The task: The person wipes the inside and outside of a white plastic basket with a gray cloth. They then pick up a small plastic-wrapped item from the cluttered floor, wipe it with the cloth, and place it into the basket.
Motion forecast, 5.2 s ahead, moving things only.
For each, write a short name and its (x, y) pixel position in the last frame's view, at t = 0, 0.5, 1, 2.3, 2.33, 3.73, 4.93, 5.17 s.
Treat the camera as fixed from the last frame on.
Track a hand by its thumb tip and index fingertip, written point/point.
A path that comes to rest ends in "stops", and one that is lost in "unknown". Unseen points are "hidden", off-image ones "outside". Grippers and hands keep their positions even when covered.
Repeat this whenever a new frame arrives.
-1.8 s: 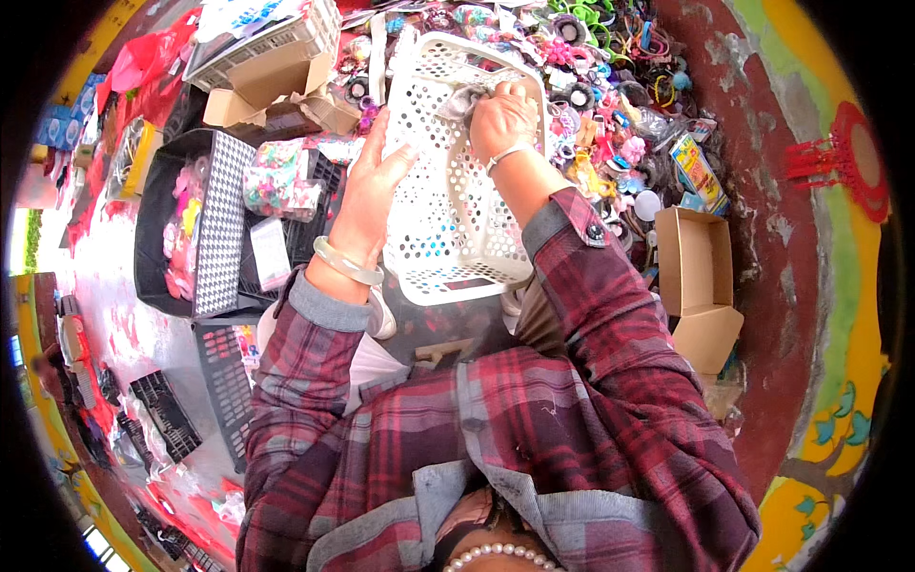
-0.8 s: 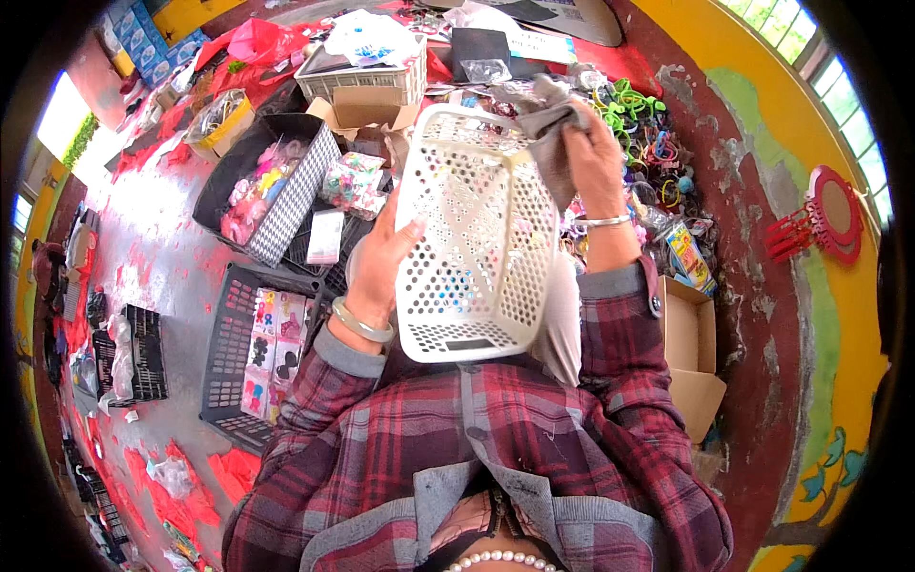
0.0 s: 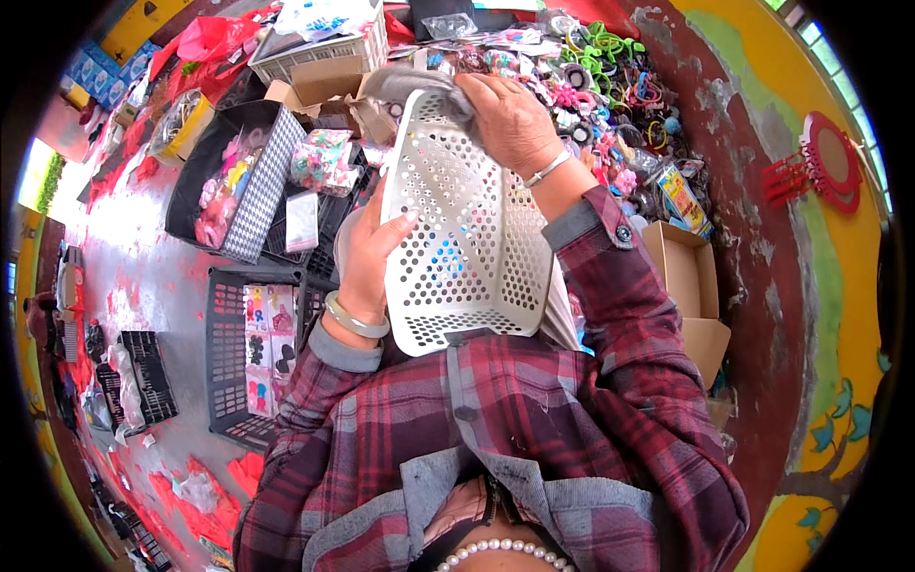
white perforated plastic basket: (466, 229) (442, 215) (442, 218) (425, 230) (427, 230) (402, 208) (364, 165) (340, 173)
gray cloth: (412, 92) (587, 170) (493, 132) (395, 167) (392, 172) (491, 145) (443, 203) (424, 180)
left hand: (412, 221)/(415, 174) (391, 208)/(386, 174) (393, 206)/(380, 172) (359, 211)/(366, 187) (358, 211)/(366, 188) (338, 206)/(347, 179) (295, 173)/(363, 129) (281, 155)/(329, 110)
right hand: (477, 105)/(462, 80) (612, 155)/(603, 142) (460, 167)/(450, 151) (379, 220)/(358, 179) (381, 230)/(357, 189) (529, 135)/(509, 114) (451, 214)/(438, 153) (429, 265)/(396, 219)

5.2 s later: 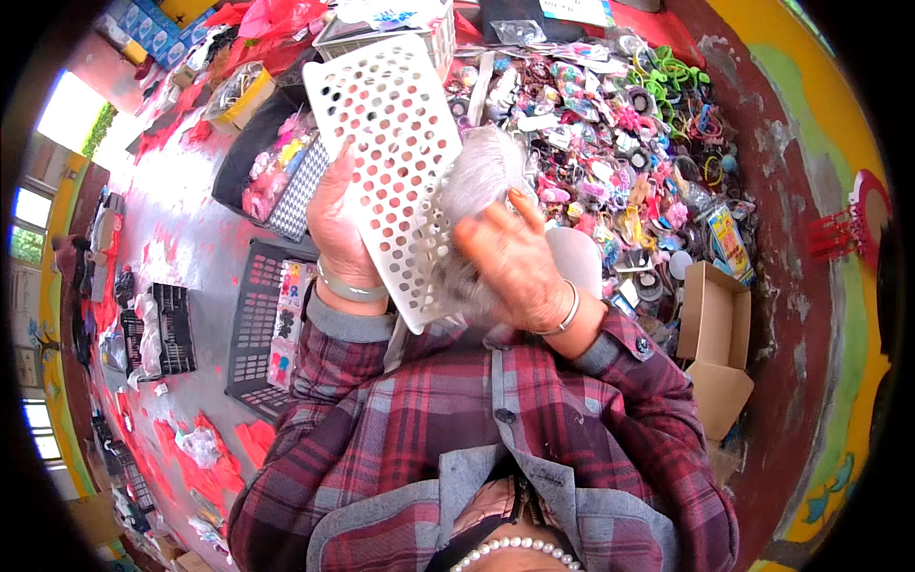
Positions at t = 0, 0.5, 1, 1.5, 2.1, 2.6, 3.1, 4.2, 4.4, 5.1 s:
white perforated plastic basket: (395, 174) (437, 197) (412, 195) (434, 252) (422, 256) (413, 259) (414, 256) (489, 246) (500, 247) (443, 267)
gray cloth: (479, 193) (450, 163) (408, 229) (402, 148) (381, 197) (429, 296) (426, 287) (476, 159) (509, 140) (447, 233)
left hand: (337, 149)/(390, 108) (365, 162)/(416, 133) (344, 174)/(390, 150) (359, 223)/(382, 202) (350, 239)/(375, 218) (342, 246)/(369, 227) (353, 240)/(377, 223) (440, 214)/(480, 199) (452, 238)/(488, 214) (351, 197)/(435, 178)
right hand: (472, 279)/(445, 229) (449, 235)/(399, 200) (443, 298)/(396, 270) (423, 207)/(400, 146) (413, 247)/(378, 197) (471, 350)/(429, 309) (440, 326)/(405, 283) (500, 202)/(474, 142) (521, 157)/(507, 141) (468, 296)/(422, 225)

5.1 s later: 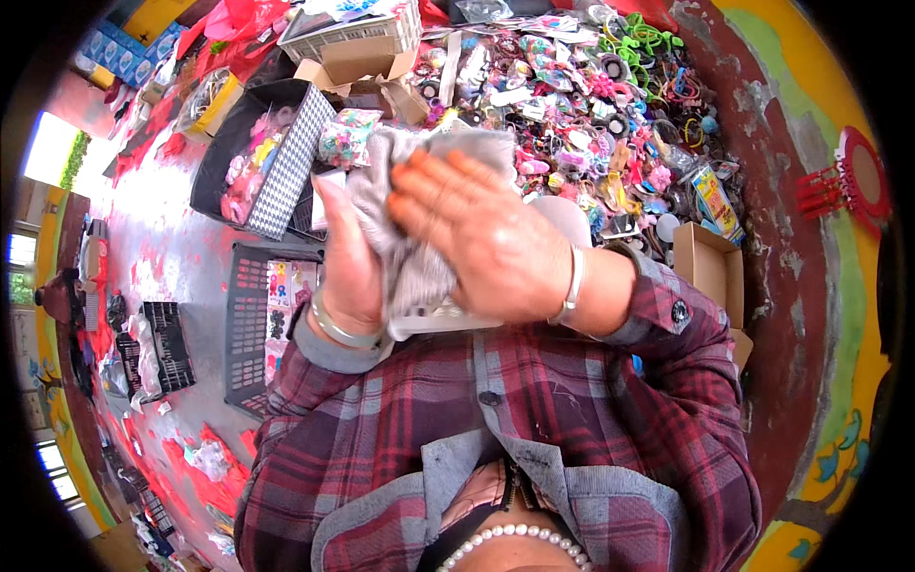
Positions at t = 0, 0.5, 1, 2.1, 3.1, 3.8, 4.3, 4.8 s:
white perforated plastic basket: (422, 243) (472, 253) (453, 228) (462, 191) (423, 206) (403, 230) (511, 43) (477, 150)
gray cloth: (422, 207) (463, 164) (445, 174) (493, 126) (457, 108) (436, 87) (521, 127) (496, 141)
left hand: (322, 181)/(407, 154) (391, 203)/(469, 175) (381, 178)/(430, 160) (404, 314)/(448, 228) (372, 325)/(400, 251) (260, 332)/(386, 220) (424, 182)/(465, 98) (438, 242)/(468, 222)
right hand: (449, 270)/(395, 201) (486, 175)/(459, 146) (495, 241)/(442, 176) (501, 169)/(473, 105) (437, 186)/(412, 121) (454, 98)/(454, 70) (521, 142)/(546, 58) (496, 227)/(466, 141)

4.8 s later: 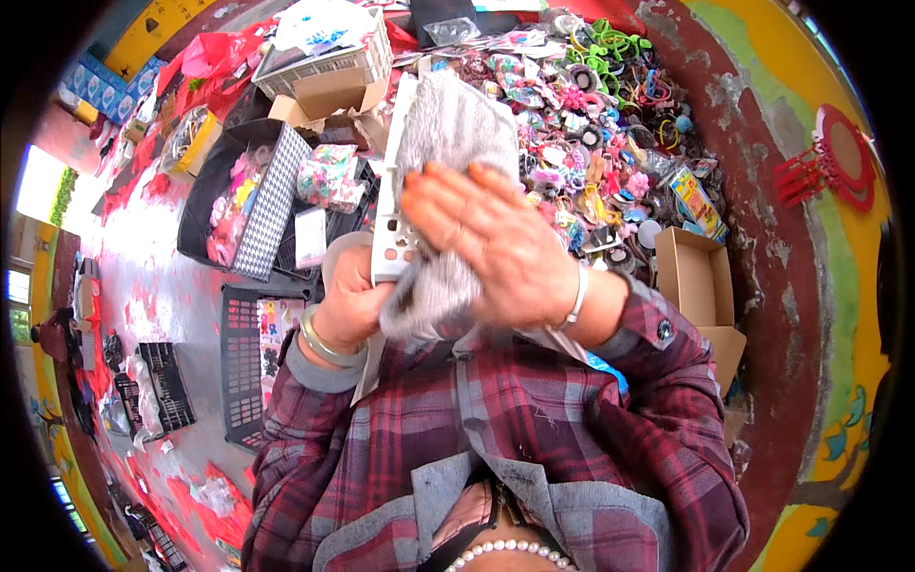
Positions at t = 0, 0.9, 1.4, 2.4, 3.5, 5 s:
white perforated plastic basket: (436, 193) (431, 210) (410, 193) (380, 164) (459, 173) (444, 124)
gray cloth: (450, 186) (504, 136) (405, 212) (457, 182) (655, 429) hidden
left hand: (407, 287)/(433, 266) (389, 296)/(392, 252) (346, 273)/(341, 212) (321, 258)/(318, 195) (392, 169)/(391, 135) (457, 219)/(467, 209)
right hand: (460, 270)/(420, 191) (507, 128)/(498, 131) (422, 252)/(388, 174) (453, 214)/(434, 163) (667, 427)/(662, 421) (503, 167)/(495, 162)

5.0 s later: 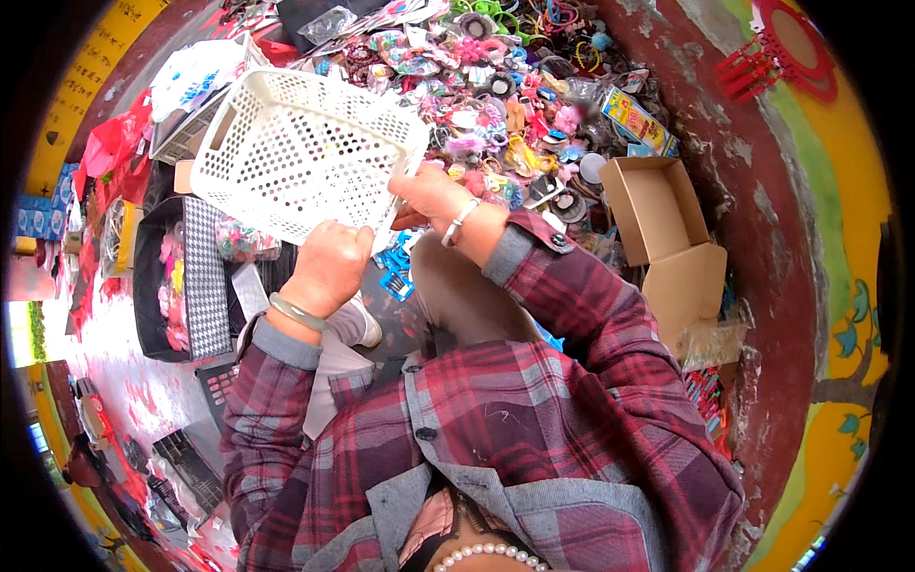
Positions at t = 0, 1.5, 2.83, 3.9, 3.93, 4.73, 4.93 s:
white perforated plastic basket: (307, 157) (347, 219) (360, 229) (384, 232) (383, 229) (343, 212) (321, 210)
clear packet of colorful hair ties: hidden (498, 230) (512, 213) (373, 232) (370, 225) (298, 195) (277, 183)
left hand: (358, 252)/(365, 237) (336, 257)/(334, 244) (339, 265)/(335, 249) (354, 258)/(352, 240) (354, 258)/(353, 239) (317, 251)/(318, 231) (291, 251)/(292, 229)
right hand: (386, 178)/(380, 170) (496, 213)/(510, 213) (516, 188)/(504, 185) (366, 196)/(357, 187) (363, 192)/(355, 184) (512, 152)/(511, 147) (536, 244)/(537, 239)

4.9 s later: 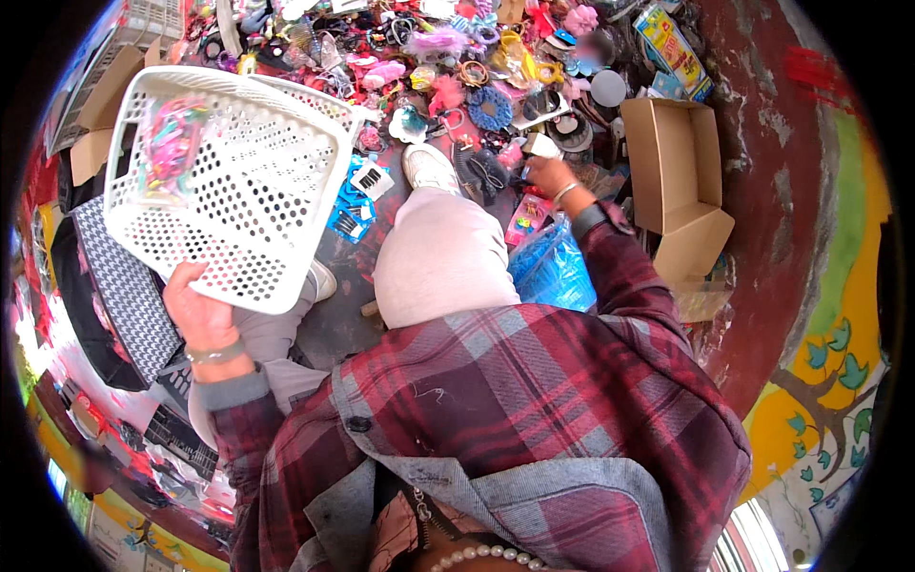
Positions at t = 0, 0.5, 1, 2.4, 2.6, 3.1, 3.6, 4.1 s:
white perforated plastic basket: (229, 186) (202, 213) (240, 187) (280, 176) (278, 174) (291, 166) (292, 172) (297, 172)
clear packet of colorful hair ties: (172, 147) (155, 174) (191, 153) (545, 44) stops
dark hair tie: (485, 172) (485, 172) (485, 172) (485, 172) (475, 169) (476, 156) (461, 159) (477, 168)
left hand: (202, 267)/(197, 224) (185, 290)/(185, 250) (212, 263)/(210, 220) (250, 235)/(248, 207) (249, 236)/(248, 208) (257, 231)/(257, 205) stops
right hand: (523, 172)/(524, 163) (513, 179)/(514, 175) (399, 92)/(391, 72) (511, 124)/(511, 123) (475, 176)/(483, 170) (471, 163)/(481, 160) (458, 165)/(463, 164) (472, 169)/(470, 167)

